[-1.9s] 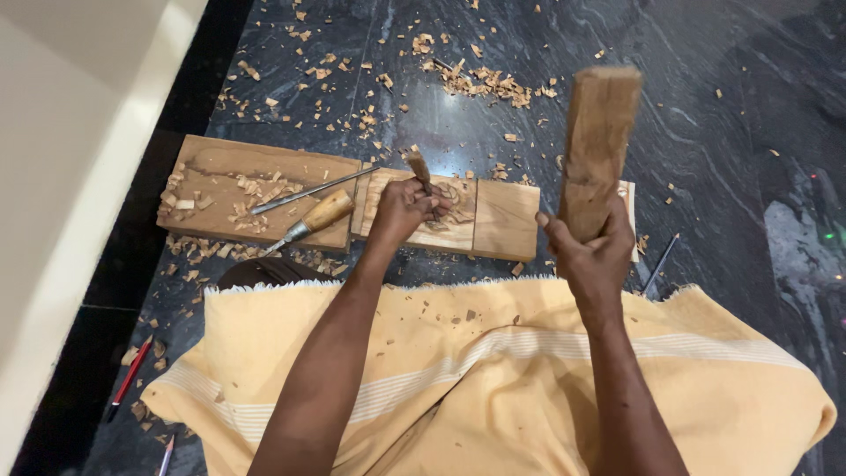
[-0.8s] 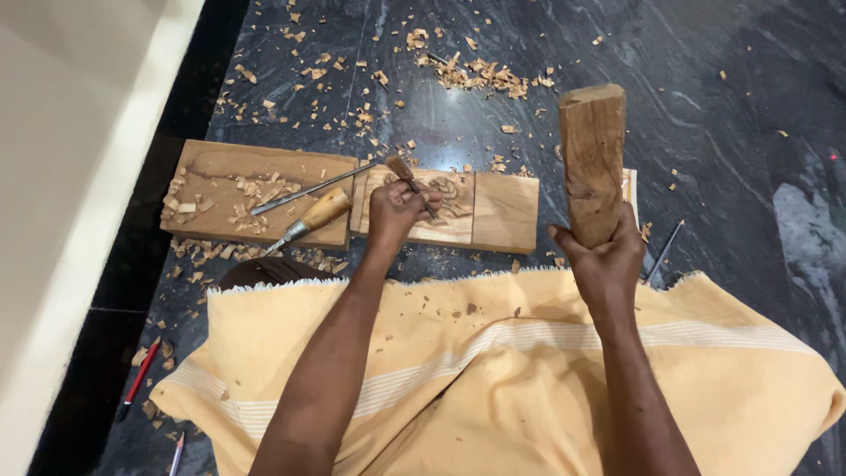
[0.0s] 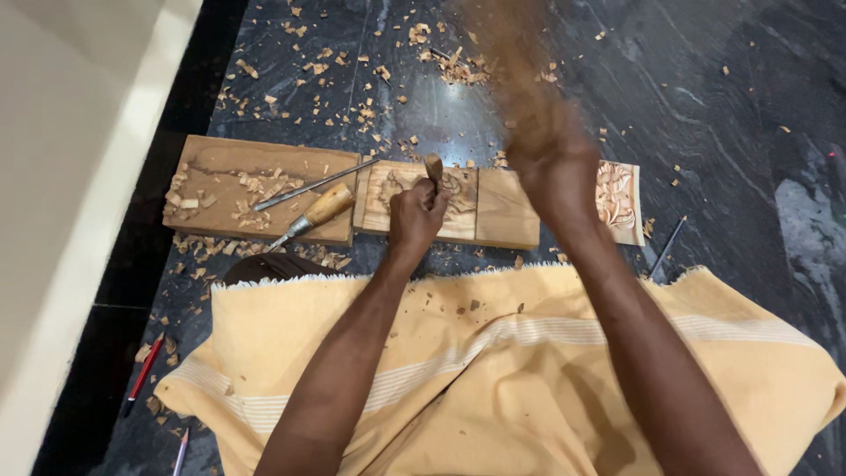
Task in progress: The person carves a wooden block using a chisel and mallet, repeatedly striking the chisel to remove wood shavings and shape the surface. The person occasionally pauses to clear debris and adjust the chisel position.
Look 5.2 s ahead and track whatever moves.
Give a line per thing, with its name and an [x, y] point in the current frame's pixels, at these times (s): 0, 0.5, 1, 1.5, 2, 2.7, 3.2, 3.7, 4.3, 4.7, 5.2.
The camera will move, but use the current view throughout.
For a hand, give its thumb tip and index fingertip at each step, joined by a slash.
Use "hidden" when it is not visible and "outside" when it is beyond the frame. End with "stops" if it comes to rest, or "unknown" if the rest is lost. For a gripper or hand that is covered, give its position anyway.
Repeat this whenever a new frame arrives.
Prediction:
wooden block mallet: [518, 66] [579, 186] [561, 188] [556, 173] [520, 146] [559, 189] [559, 188] [554, 187] [507, 89] [547, 183] [550, 182]
small chisel with dark wooden handle: [435, 180] [395, 166] [420, 171] [434, 175] [425, 176] [424, 170] [428, 175] [429, 176] [438, 182] [397, 164] [420, 171]
left hand: [445, 192]/[437, 194] [416, 179]/[420, 174] [432, 191]/[436, 183] [436, 196]/[443, 186] [433, 197]/[441, 192] [430, 197]/[437, 188] [428, 201]/[438, 189] [430, 200]/[440, 190] [434, 205]/[445, 196] [410, 182]/[416, 173] [424, 197]/[432, 188]
right hand: [533, 109]/[528, 112] [549, 242]/[572, 228] [533, 244]/[553, 232] [531, 230]/[558, 207] [526, 213]/[556, 176] [536, 250]/[566, 225] [532, 250]/[563, 223] [529, 248]/[559, 222] [510, 165]/[536, 141] [536, 242]/[562, 219] [531, 243]/[556, 219]

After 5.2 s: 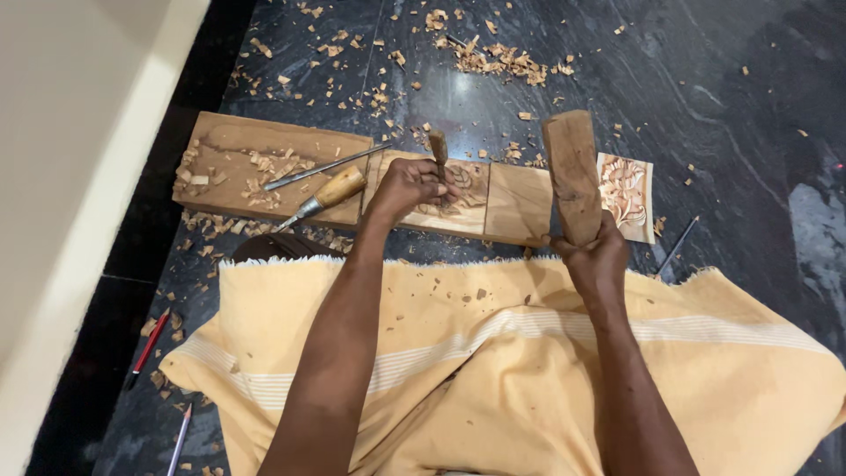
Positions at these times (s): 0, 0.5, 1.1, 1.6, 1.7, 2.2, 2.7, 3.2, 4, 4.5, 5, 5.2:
wooden block mallet: [574, 177] [578, 174] [573, 101] [510, 134] [547, 138] [594, 169] [584, 172] [581, 173] [499, 119] [501, 141] [555, 185] [556, 185]
small chisel with dark wooden handle: [440, 161] [451, 160] [457, 161] [456, 177] [450, 170] [442, 161] [442, 158] [443, 161] [455, 164] [451, 172] [438, 158] [441, 158]
left hand: [442, 187]/[451, 179] [445, 186]/[457, 180] [448, 191]/[461, 185] [446, 199]/[462, 193] [443, 194]/[456, 185] [446, 186]/[451, 176] [447, 183]/[452, 173] [448, 186]/[454, 177] [450, 190]/[464, 179] [447, 195]/[456, 187] [445, 182]/[451, 171] [445, 183]/[452, 173]
right hand: [551, 238]/[578, 215] [551, 235]/[579, 210] [530, 182]/[576, 145] [538, 190]/[562, 163] [542, 210]/[576, 185] [557, 232]/[588, 212] [553, 234]/[581, 212] [551, 234]/[579, 212] [533, 164]/[552, 140] [538, 189]/[554, 160] [544, 246]/[572, 217] [542, 246]/[570, 216]

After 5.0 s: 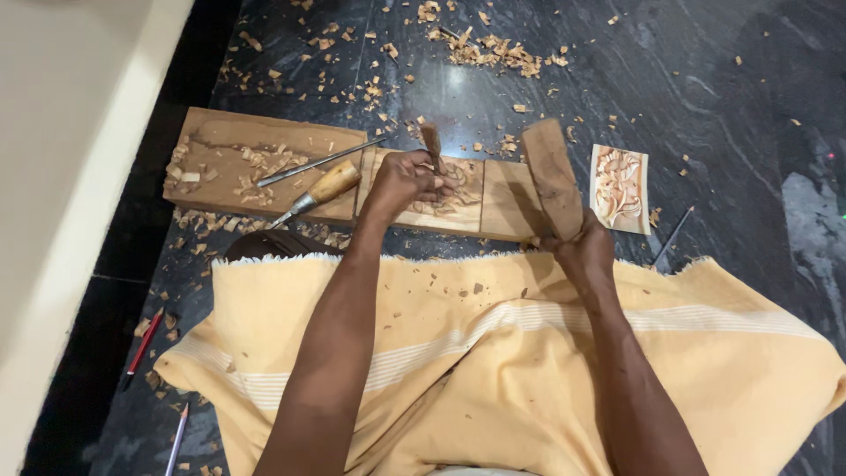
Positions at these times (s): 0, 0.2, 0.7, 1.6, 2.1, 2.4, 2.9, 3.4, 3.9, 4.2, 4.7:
wooden block mallet: [553, 180] [554, 180] [560, 182] [568, 181] [560, 181] [559, 181] [556, 180] [554, 182] [558, 140] [569, 89] [495, 124]
small chisel with dark wooden handle: [435, 153] [438, 154] [434, 156] [489, 274] [410, 137] [425, 149] [438, 155] [445, 162] [450, 166] stops
left hand: [442, 178]/[448, 167] [442, 179]/[449, 168] [432, 188]/[441, 180] [471, 285]/[474, 284] [423, 150]/[427, 141] [439, 172]/[440, 164] [443, 184]/[448, 176] [442, 189]/[449, 178] [444, 192]/[453, 184] [443, 189]/[454, 180] [445, 192]/[455, 188]
right hand: [542, 242]/[569, 212] [540, 242]/[568, 211] [544, 243]/[570, 214] [549, 240]/[570, 219] [540, 240]/[564, 214] [538, 240]/[562, 217] [537, 240]/[559, 217] [535, 242]/[557, 221] [530, 216]/[559, 186] [525, 182]/[567, 136] [536, 170]/[550, 145]

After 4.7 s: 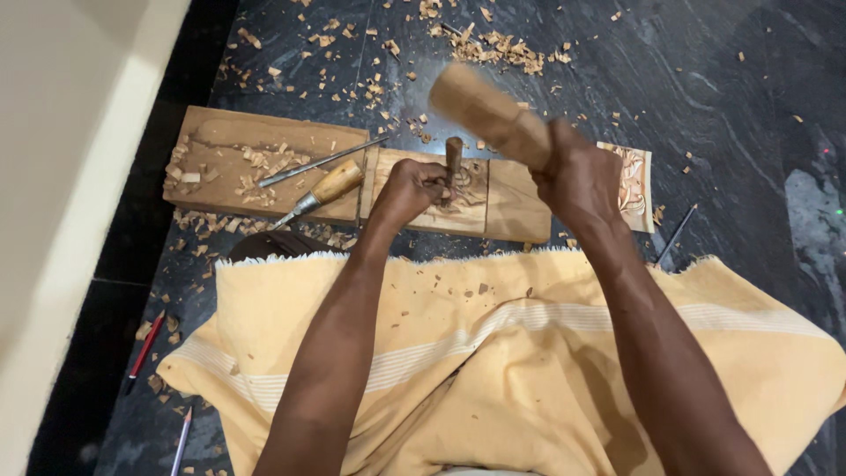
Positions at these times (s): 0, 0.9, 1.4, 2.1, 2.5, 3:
wooden block mallet: [497, 119] [569, 109] [549, 85] [540, 119] [551, 104] [542, 80]
small chisel with dark wooden handle: [452, 165] [439, 160] [446, 161] [420, 152] [436, 158] [440, 158]
left hand: [445, 187]/[455, 184] [449, 185]/[448, 180] [452, 189]/[451, 181] [439, 171]/[439, 167] [452, 180]/[450, 178] [456, 182]/[452, 180]
right hand: [538, 166]/[553, 141] [548, 187]/[584, 159] [530, 166]/[571, 137] [545, 189]/[581, 154] [555, 180]/[591, 143] [543, 160]/[584, 127]

